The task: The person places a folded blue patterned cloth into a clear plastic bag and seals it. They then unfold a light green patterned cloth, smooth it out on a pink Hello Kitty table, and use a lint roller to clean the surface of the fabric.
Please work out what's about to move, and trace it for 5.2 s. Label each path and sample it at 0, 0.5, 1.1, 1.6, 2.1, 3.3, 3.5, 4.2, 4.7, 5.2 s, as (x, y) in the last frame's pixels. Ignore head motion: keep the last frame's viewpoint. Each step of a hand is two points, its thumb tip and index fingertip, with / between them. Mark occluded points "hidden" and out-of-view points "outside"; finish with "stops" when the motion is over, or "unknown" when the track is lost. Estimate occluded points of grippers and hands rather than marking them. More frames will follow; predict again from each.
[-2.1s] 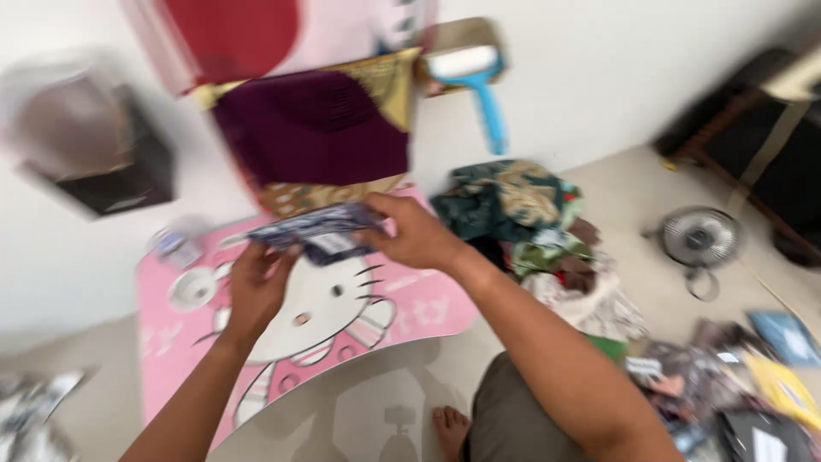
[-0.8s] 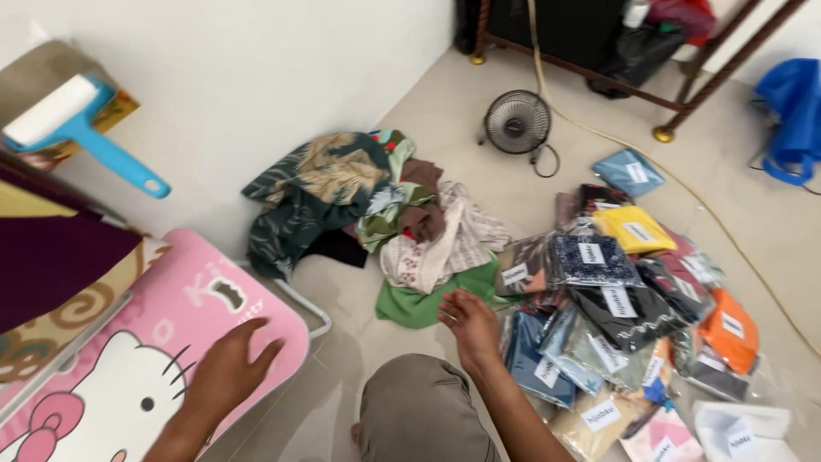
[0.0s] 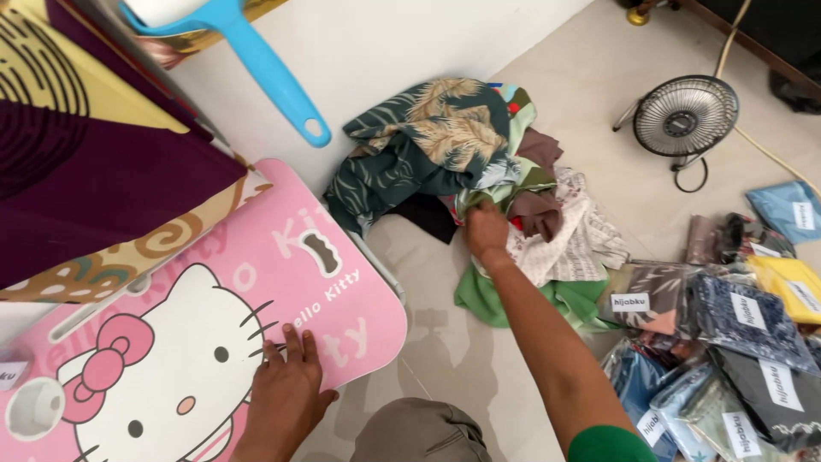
light green cloth with colorful spots: (500, 184) (487, 111) hidden outside outside outside outside outside outside outside
left hand: (332, 394)/(304, 332) (338, 392)/(308, 327) outside outside outside outside outside outside outside (11, 450)/(47, 443)
right hand: (474, 222)/(476, 217) (541, 44)/(550, 57) unknown

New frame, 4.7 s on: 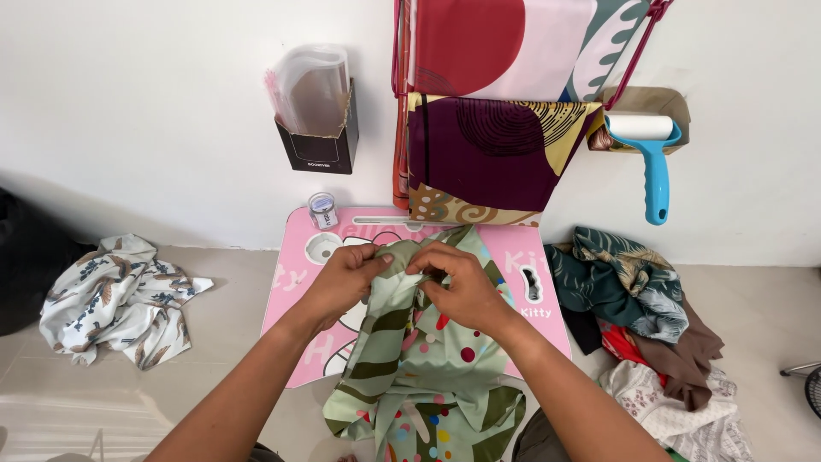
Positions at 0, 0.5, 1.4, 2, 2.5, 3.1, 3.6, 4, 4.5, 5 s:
light green cloth with colorful spots: (427, 353) (429, 357) (432, 359) (433, 361) (435, 366) (450, 363) (506, 351) (508, 358) (455, 336) (438, 360)
left hand: (388, 262)/(396, 264) (405, 252)/(415, 261) (421, 248)/(427, 232) (417, 262)/(419, 217) (410, 279)/(420, 272) (399, 309)/(404, 308) (377, 332)/(373, 337) (378, 334)/(344, 350) (369, 286)/(364, 280) (422, 299)/(418, 287)
right hand: (421, 281)/(411, 278) (421, 290)/(413, 281) (430, 268)/(427, 247) (429, 258)/(428, 246) (429, 253)/(434, 244) (517, 218)/(529, 212) (798, 200)/(800, 193) (716, 145)/(763, 134) (608, 203)/(614, 198) (436, 283)/(450, 257)

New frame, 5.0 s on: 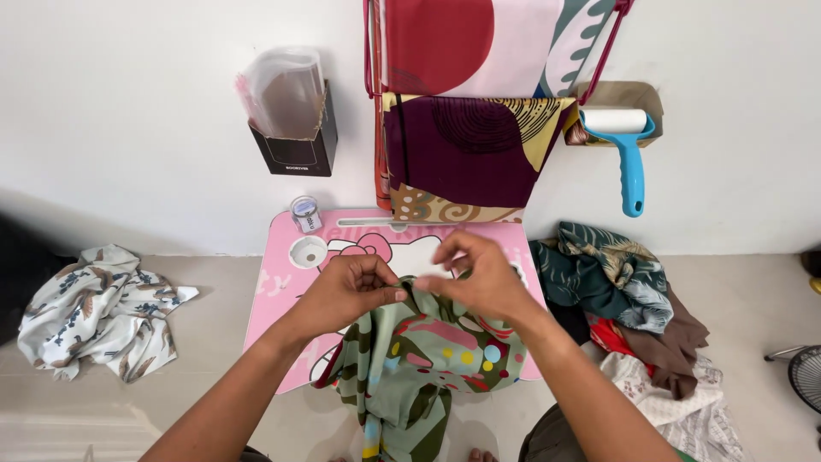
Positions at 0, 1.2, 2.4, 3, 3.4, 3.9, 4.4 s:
light green cloth with colorful spots: (423, 359) (425, 349) (444, 334) (426, 372) (423, 371) (434, 346) (433, 344)
left hand: (406, 298)/(402, 287) (390, 313)/(387, 315) (409, 290)/(407, 282) (417, 304)/(414, 293) (418, 314)/(416, 306) (394, 298)/(394, 302) (402, 293)/(408, 294)
right hand: (419, 282)/(432, 256) (482, 239)/(487, 226) (517, 237)/(515, 217) (409, 304)/(411, 297) (427, 300)/(431, 291) (533, 232)/(550, 231) (509, 262)/(514, 233)

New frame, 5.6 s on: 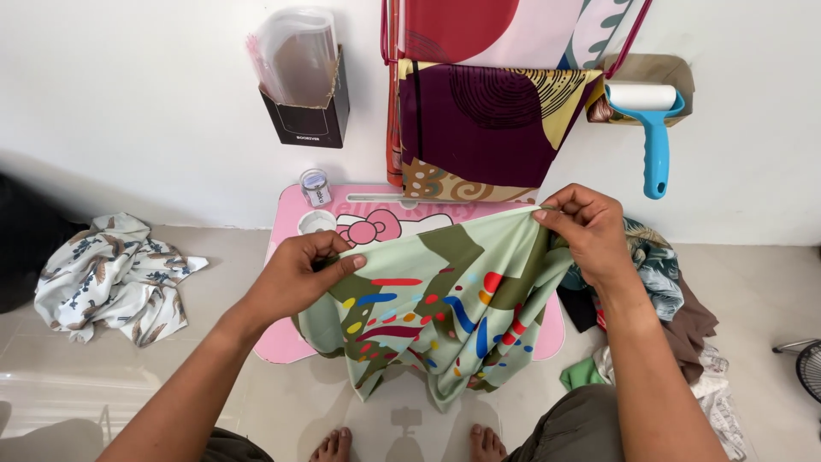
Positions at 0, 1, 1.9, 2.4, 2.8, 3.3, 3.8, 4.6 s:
light green cloth with colorful spots: (436, 302) (414, 332) (432, 310) (431, 326) (423, 339) stops
left hand: (356, 262)/(354, 265) (401, 286)/(396, 287) (362, 249)/(362, 240) (389, 254)/(393, 240) (428, 277)/(429, 258) (416, 268)/(421, 260) (419, 276)/(430, 269) (427, 282)/(427, 273)
right hand: (536, 213)/(542, 210) (422, 282)/(417, 273) (490, 238)/(485, 230) (487, 229)/(476, 196) (431, 268)/(424, 215) (427, 269)/(432, 244) (433, 267)/(432, 252) (441, 261)/(434, 263)

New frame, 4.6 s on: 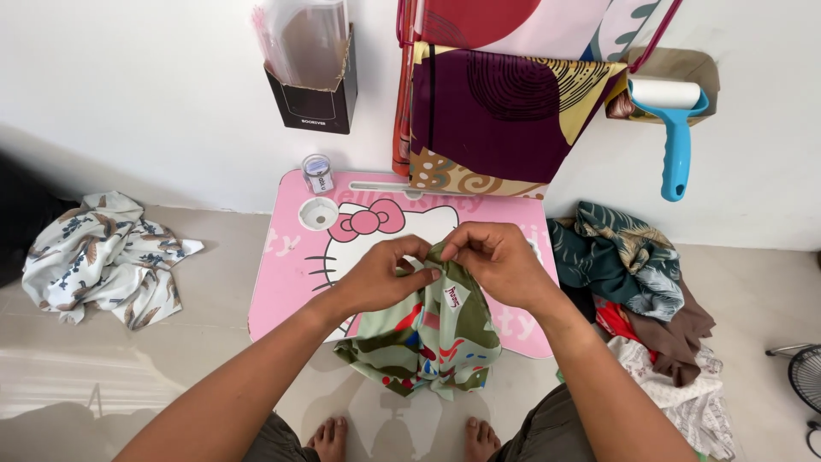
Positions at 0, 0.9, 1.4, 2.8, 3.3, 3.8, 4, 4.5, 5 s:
light green cloth with colorful spots: (426, 334) (435, 328) (427, 340) (458, 293) (442, 313) (432, 335) (431, 335) (423, 335) (433, 336)
left hand: (435, 276)/(435, 267) (398, 288)/(388, 286) (432, 289)/(438, 282) (383, 276)/(388, 272) (406, 269)/(406, 258) (403, 225)/(414, 252) (409, 268)/(420, 255) (424, 271)/(416, 272) (376, 343)/(346, 344)
right hand: (452, 256)/(445, 258) (479, 226)/(471, 215) (440, 297)/(425, 272) (529, 195)/(531, 196) (474, 224)/(461, 212) (418, 265)/(413, 246) (425, 254)/(416, 249) (432, 257)/(433, 251) (576, 274)/(576, 267)

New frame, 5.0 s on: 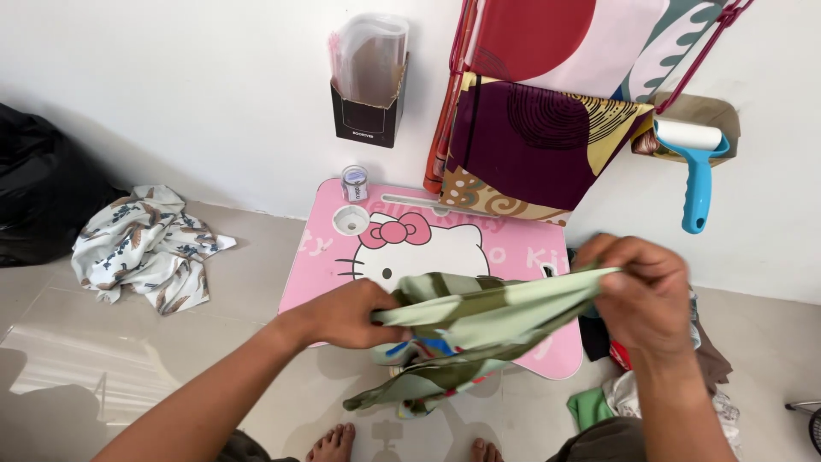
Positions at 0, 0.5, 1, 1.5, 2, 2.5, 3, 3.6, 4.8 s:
light green cloth with colorful spots: (462, 331) (486, 351) (441, 311) (447, 309) (450, 305) (446, 309) (430, 316) (431, 309) (436, 317)
left hand: (403, 338)/(375, 336) (343, 319)/(290, 315) (288, 232)/(260, 265) (316, 243)/(289, 241) (310, 236)/(290, 236) (290, 219)/(278, 226) (272, 219)/(276, 215) (254, 215)/(267, 205) (200, 213)/(207, 219)
right hand: (602, 280)/(602, 274) (748, 253)/(750, 254) (673, 254)/(677, 244) (680, 232)/(690, 233) (681, 240)/(688, 237) (660, 244)/(668, 238) (627, 253)/(640, 245) (634, 255)/(649, 250) (688, 236)/(708, 235)

